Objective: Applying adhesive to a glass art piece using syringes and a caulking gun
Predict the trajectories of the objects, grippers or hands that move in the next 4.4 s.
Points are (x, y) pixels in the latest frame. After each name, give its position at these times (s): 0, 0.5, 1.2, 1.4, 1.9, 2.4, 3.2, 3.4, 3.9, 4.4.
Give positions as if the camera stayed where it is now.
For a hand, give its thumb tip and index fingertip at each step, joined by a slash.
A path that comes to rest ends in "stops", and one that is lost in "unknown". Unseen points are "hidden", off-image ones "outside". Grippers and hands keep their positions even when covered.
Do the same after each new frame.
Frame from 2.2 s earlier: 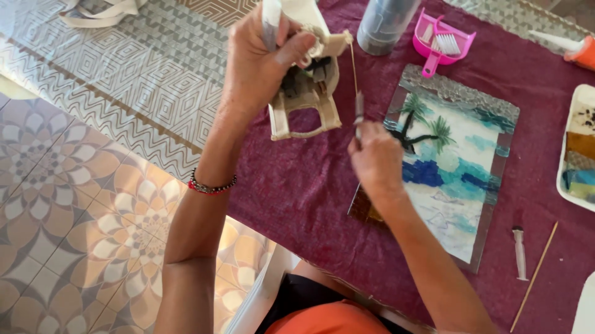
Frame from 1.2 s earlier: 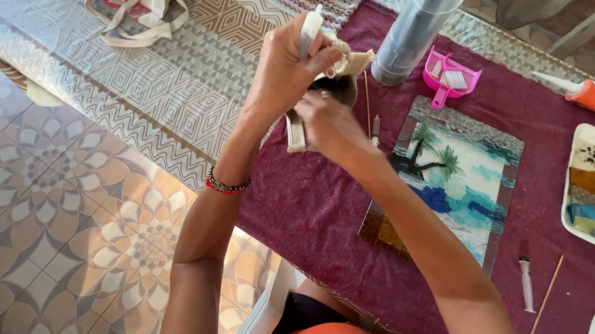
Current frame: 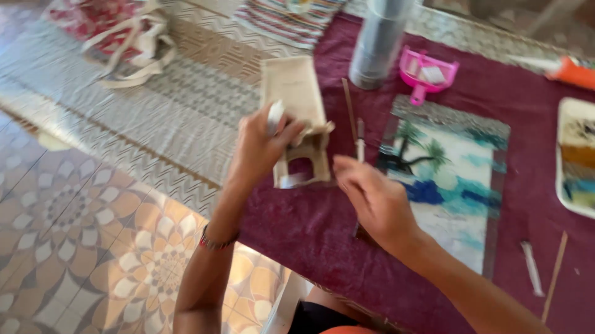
clear syringe barrel: (275, 118) (427, 223) (461, 169) (450, 159) (468, 174) (479, 186) (487, 192) (487, 193) (479, 191) (479, 189)
metal tweezers: hidden (452, 228) (502, 181) (478, 195) (480, 206) (485, 213) (485, 222) stops
left hand: (306, 124)/(281, 130) (440, 246)/(420, 231) (497, 178)/(490, 179) (444, 142)/(458, 156) (475, 168)/(471, 171) (489, 186)/(487, 182) (499, 194)/(498, 190) (498, 194)/(496, 190) (500, 205)/(491, 188) (497, 202)/(489, 187)
right hand: (339, 182)/(336, 180) (465, 220)/(460, 209) (510, 206)/(508, 188) (491, 220)/(487, 210) (485, 217)/(486, 208) (484, 218)/(491, 212) (482, 220)/(488, 219) stops

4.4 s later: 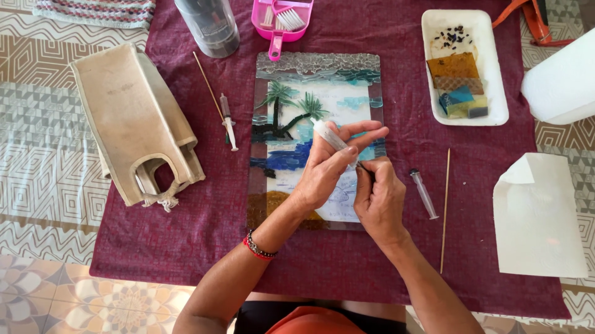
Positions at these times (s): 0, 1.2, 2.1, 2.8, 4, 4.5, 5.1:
clear syringe barrel: (334, 141) (327, 134) (341, 144) (346, 142) (330, 131) (310, 118) (281, 107)
metal tweezers: (360, 167) (357, 162) (368, 170) (373, 168) (362, 164) (352, 156) (364, 156)
left hand: (355, 149)/(341, 136) (350, 143)/(335, 126) (364, 155)/(353, 143) (362, 147)/(355, 137) (346, 134)/(334, 122) (324, 116)/(310, 105) (286, 104)/(282, 103)
right hand: (360, 167)/(365, 165) (359, 165)/(363, 160) (361, 167)/(366, 167) (368, 168)/(374, 171) (367, 167)/(371, 170) (363, 168)/(371, 169) (377, 171)/(383, 171)

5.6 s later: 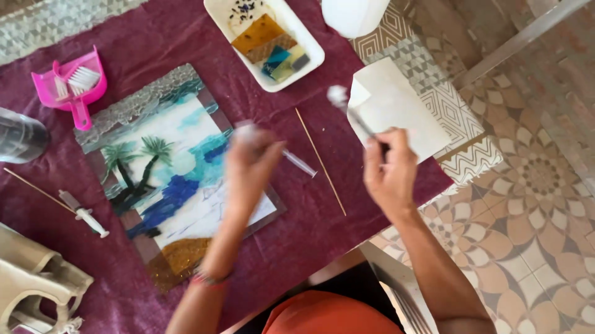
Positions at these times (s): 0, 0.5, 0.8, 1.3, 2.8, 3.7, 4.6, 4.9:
clear syringe barrel: (246, 133) (343, 83) (332, 83) (322, 82) (240, 119) (247, 134) (325, 86) (334, 84)
metal tweezers: (363, 124) (379, 112) (368, 112) (362, 122) (325, 137) (308, 129) (359, 119) (359, 120)
white paper towel sheet: (400, 107) (400, 107) (388, 108) (385, 108) (380, 114) (380, 114) (388, 106) (390, 104)
left hand: (282, 144)/(275, 142) (363, 110)/(341, 99) (335, 102)/(328, 96) (343, 96)/(329, 100) (273, 139)/(262, 117) (266, 143)/(264, 132) (340, 106)/(334, 101) (347, 103)/(339, 100)
right hand: (367, 141)/(373, 141) (384, 130)/(389, 133) (373, 130)/(381, 133) (365, 137)/(372, 139) (343, 153)/(344, 148) (323, 153)/(327, 143) (358, 139)/(364, 137) (357, 142)/(363, 141)

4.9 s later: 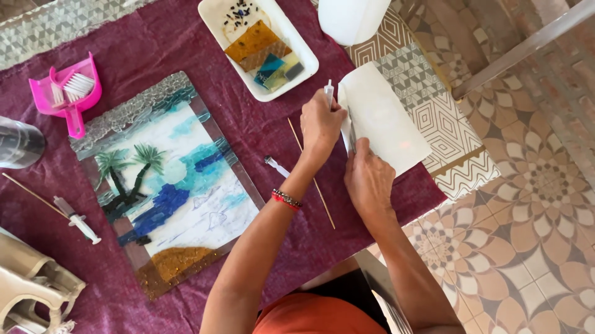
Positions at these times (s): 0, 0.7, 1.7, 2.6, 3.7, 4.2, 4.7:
clear syringe barrel: (328, 95) (324, 88) (257, 159) stops
metal tweezers: (352, 133) (378, 133) (303, 150) stops
syringe plunger with black tip: (278, 167) (278, 167) (286, 158) (279, 160) stops
white paper towel sheet: (384, 119) (380, 127) (364, 133) stops
left hand: (342, 113)/(334, 111) (336, 105)/(330, 105) (271, 157)/(226, 125) outside outside outside outside
right hand: (351, 154)/(357, 153) (385, 160)/(387, 153) (290, 167)/(292, 159) outside outside (442, 182)/(426, 166) unknown

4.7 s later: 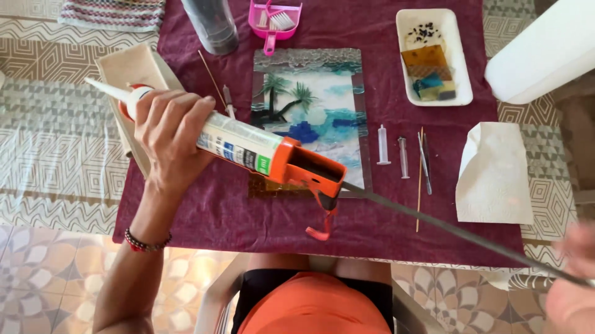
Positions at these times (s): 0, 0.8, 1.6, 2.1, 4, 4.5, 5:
orange caulking gun with sealant tube: (244, 147) (379, 221) (382, 224) (391, 227) (432, 187) (400, 122) (360, 115)
left hand: (225, 113)/(213, 101) (336, 211)/(361, 209) (243, 119)/(251, 120) (250, 60)/(258, 72) (442, 141)/(431, 132) (398, 68)/(391, 72) (361, 60)/(361, 64)

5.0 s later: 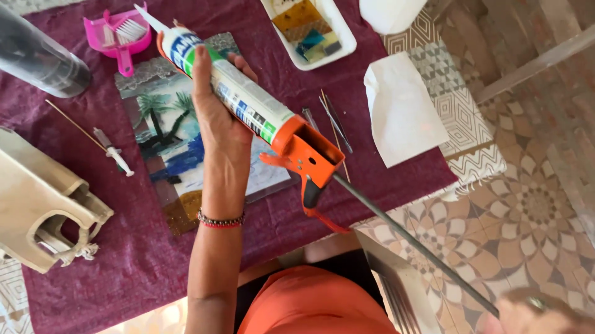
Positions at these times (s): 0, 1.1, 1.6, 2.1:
clear syringe barrel: (310, 119) (310, 119) (310, 119) (287, 104)
orange caulking gun with sealant tube: (246, 104) (276, 117) (377, 148) (430, 167)
left hand: (202, 50)/(214, 53) (255, 64)/(255, 62) (359, 100)/(349, 95) (311, 120)/(290, 105)
right hand: (499, 309)/(525, 318) (477, 292)/(470, 270) (374, 237)/(379, 203) (433, 247)/(419, 222)

